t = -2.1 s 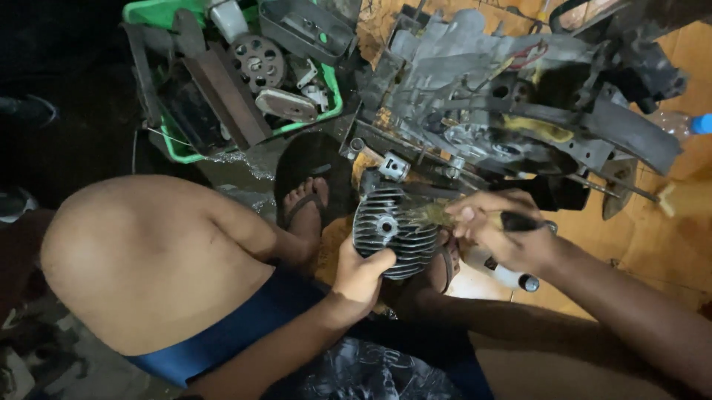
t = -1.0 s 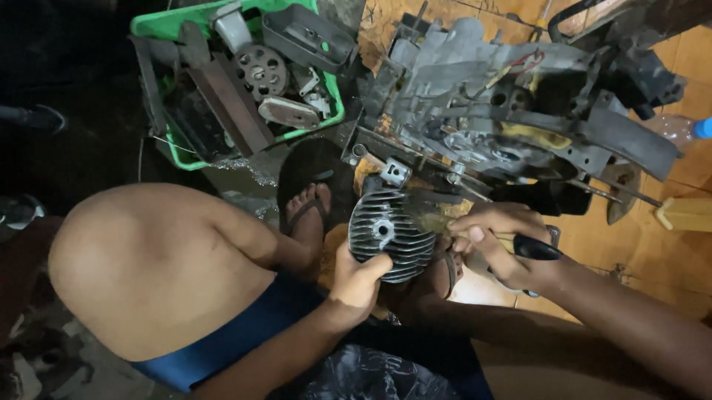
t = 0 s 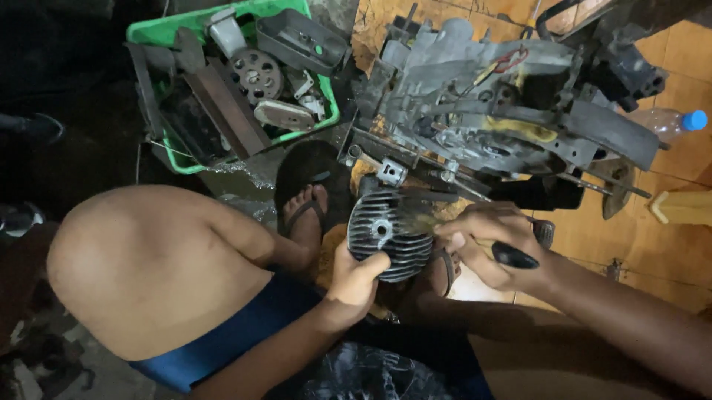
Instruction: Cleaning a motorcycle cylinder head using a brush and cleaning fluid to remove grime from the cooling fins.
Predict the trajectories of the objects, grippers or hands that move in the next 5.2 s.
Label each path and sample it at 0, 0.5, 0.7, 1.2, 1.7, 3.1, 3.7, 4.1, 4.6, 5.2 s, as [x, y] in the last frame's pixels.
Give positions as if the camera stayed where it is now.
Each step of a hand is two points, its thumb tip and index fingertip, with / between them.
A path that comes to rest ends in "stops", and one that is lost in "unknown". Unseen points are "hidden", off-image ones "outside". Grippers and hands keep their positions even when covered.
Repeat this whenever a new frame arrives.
paintbrush with black-tipped handle: [467, 237] [465, 238] [464, 239] [472, 242] [481, 237] [469, 220] [454, 221] [463, 217] [465, 214] [460, 227]
right hand: [458, 224]/[442, 240] [456, 232]/[445, 245] [453, 231]/[448, 247] [460, 225]/[451, 243] [467, 225]/[449, 238] [464, 212]/[443, 220] [451, 218]/[433, 218] [461, 212]/[446, 216] [458, 217]/[445, 223] [454, 221]/[442, 225]

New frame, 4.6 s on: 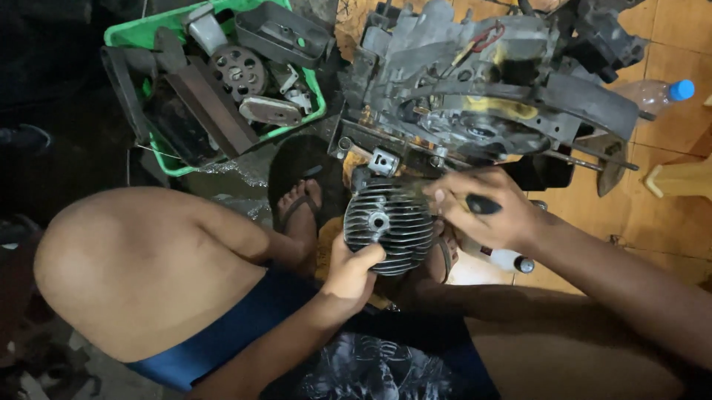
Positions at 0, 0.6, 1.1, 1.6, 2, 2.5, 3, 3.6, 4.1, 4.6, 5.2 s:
finned metal cylinder head: [388, 228] [387, 229] [386, 228] [388, 230] [387, 227] [387, 226] [389, 226] [407, 237] [422, 237] [402, 231] [387, 223]
paintbrush with black-tipped handle: [447, 198] [443, 211] [440, 210] [443, 211] [447, 205] [444, 202] [450, 201] [463, 179] [469, 226] hidden hidden
white squeeze bottle with black cap: [501, 257] [501, 257] [501, 257] [501, 257] [501, 257] [501, 257] [501, 257] [501, 257] [501, 257] [483, 250] [534, 267]
left hand: [388, 253]/[384, 225] [390, 254]/[386, 225] [390, 251]/[385, 224] [391, 253]/[387, 222] [393, 253]/[387, 222] [391, 252]/[386, 221] [391, 250]/[386, 222] [378, 273]/[398, 224] [397, 271]/[415, 217] [396, 249]/[394, 231] [378, 234]/[382, 217]
right hand: [440, 201]/[428, 207] [436, 205]/[425, 210] [433, 206]/[428, 215] [435, 203]/[432, 217] [441, 204]/[426, 207] [439, 205]/[428, 207] [447, 202]/[431, 198] [478, 182]/[467, 172] [488, 261]/[459, 225] [507, 282]/[489, 231] [557, 280]/[544, 255]

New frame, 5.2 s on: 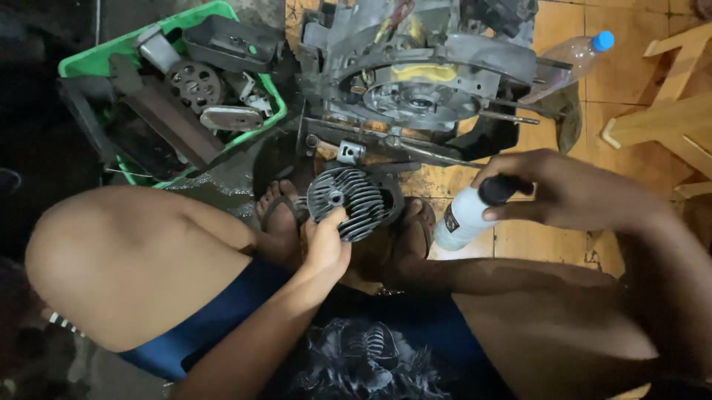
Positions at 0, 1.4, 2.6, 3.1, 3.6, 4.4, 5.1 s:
finned metal cylinder head: [346, 203] [316, 203] [333, 205] [330, 205] stops
white squeeze bottle with black cap: [469, 213] [414, 183] [440, 191] [447, 199] [463, 197] stops
left hand: [339, 215]/[341, 198] [317, 220]/[315, 202] [340, 222]/[331, 201] [339, 222]/[328, 200] [328, 219]/[327, 200] stops
right hand: [494, 222]/[480, 201] [423, 210]/[405, 158] [397, 220]/[391, 192] [401, 230]/[406, 207] [417, 227]/[418, 197] stops

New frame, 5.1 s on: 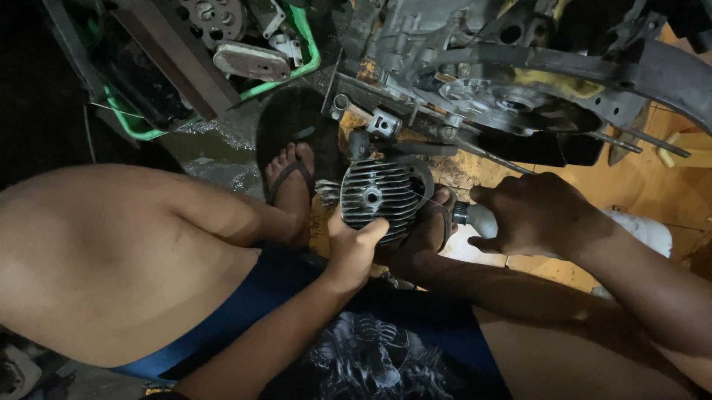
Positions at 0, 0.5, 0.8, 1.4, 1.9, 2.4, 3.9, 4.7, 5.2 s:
finned metal cylinder head: [379, 200] [379, 202] [381, 197] [384, 207] [385, 205] [382, 206] [403, 204] [414, 222] [446, 161]
paintbrush with black-tipped handle: [328, 191] [329, 192] [328, 184] [332, 190] [333, 189] [330, 190] hidden hidden [570, 99]
white squeeze bottle with black cap: [551, 229] [551, 224] [554, 217] [542, 228] [541, 227] [541, 231] [482, 188] [512, 213] [552, 248]
left hand: [378, 224]/[381, 198] [379, 224]/[382, 198] [381, 225]/[380, 193] [400, 228]/[389, 200] [398, 226]/[386, 201] [397, 223]/[387, 201] [395, 238]/[389, 201] [399, 263]/[406, 206] [354, 246]/[423, 118]
right hand: [478, 248]/[486, 206] [478, 243]/[488, 201] [479, 234]/[488, 191] [465, 243]/[466, 204] [464, 240]/[465, 206] [464, 241]/[468, 211] [496, 209]/[485, 185] [471, 209]/[460, 189] [637, 52]/[487, 41]

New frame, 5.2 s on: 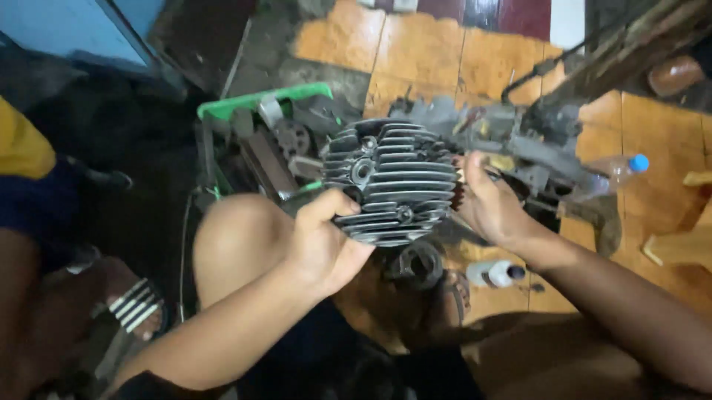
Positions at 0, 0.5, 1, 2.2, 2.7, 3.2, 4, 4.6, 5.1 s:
finned metal cylinder head: [389, 182] [330, 155] [329, 154] [345, 155] [351, 159] [362, 172] [363, 178] stops
paintbrush with black-tipped handle: [461, 178] [493, 197] [425, 231] [438, 214] [467, 219] [471, 212] [463, 229] [465, 229] [457, 231]
left hand: [358, 211]/[382, 171] [316, 171]/[332, 151] [314, 170]/[330, 151] [358, 164]/[341, 161] [343, 170]/[346, 160] [351, 189]/[359, 169] [360, 191]/[367, 175] stops
right hand: [470, 156]/[424, 157] [499, 224]/[488, 196] [437, 243]/[435, 231] [434, 215]/[429, 216] [474, 226]/[474, 214] [463, 214]/[467, 204] [456, 239]/[454, 219] [457, 221]/[461, 218] [445, 228]/[440, 221]

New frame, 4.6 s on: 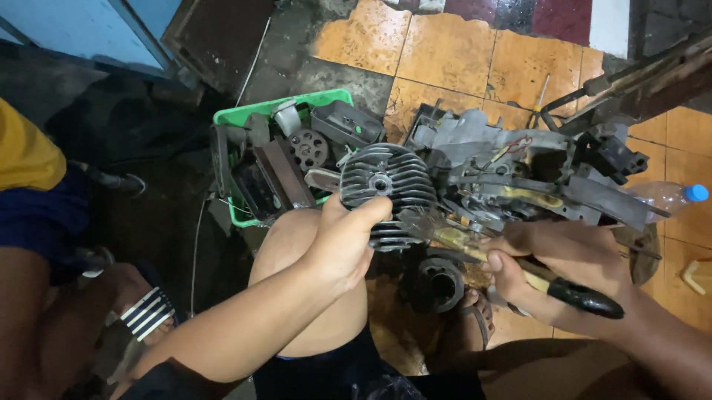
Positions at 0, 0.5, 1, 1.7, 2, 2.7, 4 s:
paintbrush with black-tipped handle: [503, 262] [495, 268] [478, 262] [482, 264] [478, 253] [516, 250] [524, 238]
left hand: [385, 209]/[391, 191] [385, 207]/[392, 188] [378, 206]/[385, 186] [379, 206]/[383, 192] [379, 205]/[385, 186] [378, 214]/[382, 203] [383, 226]/[389, 207]
right hand: [493, 253]/[499, 249] [481, 262]/[476, 255] [464, 252]/[462, 243] [473, 252]/[464, 245] [473, 249]/[469, 243] [498, 239]/[502, 233] [512, 231]/[513, 238]

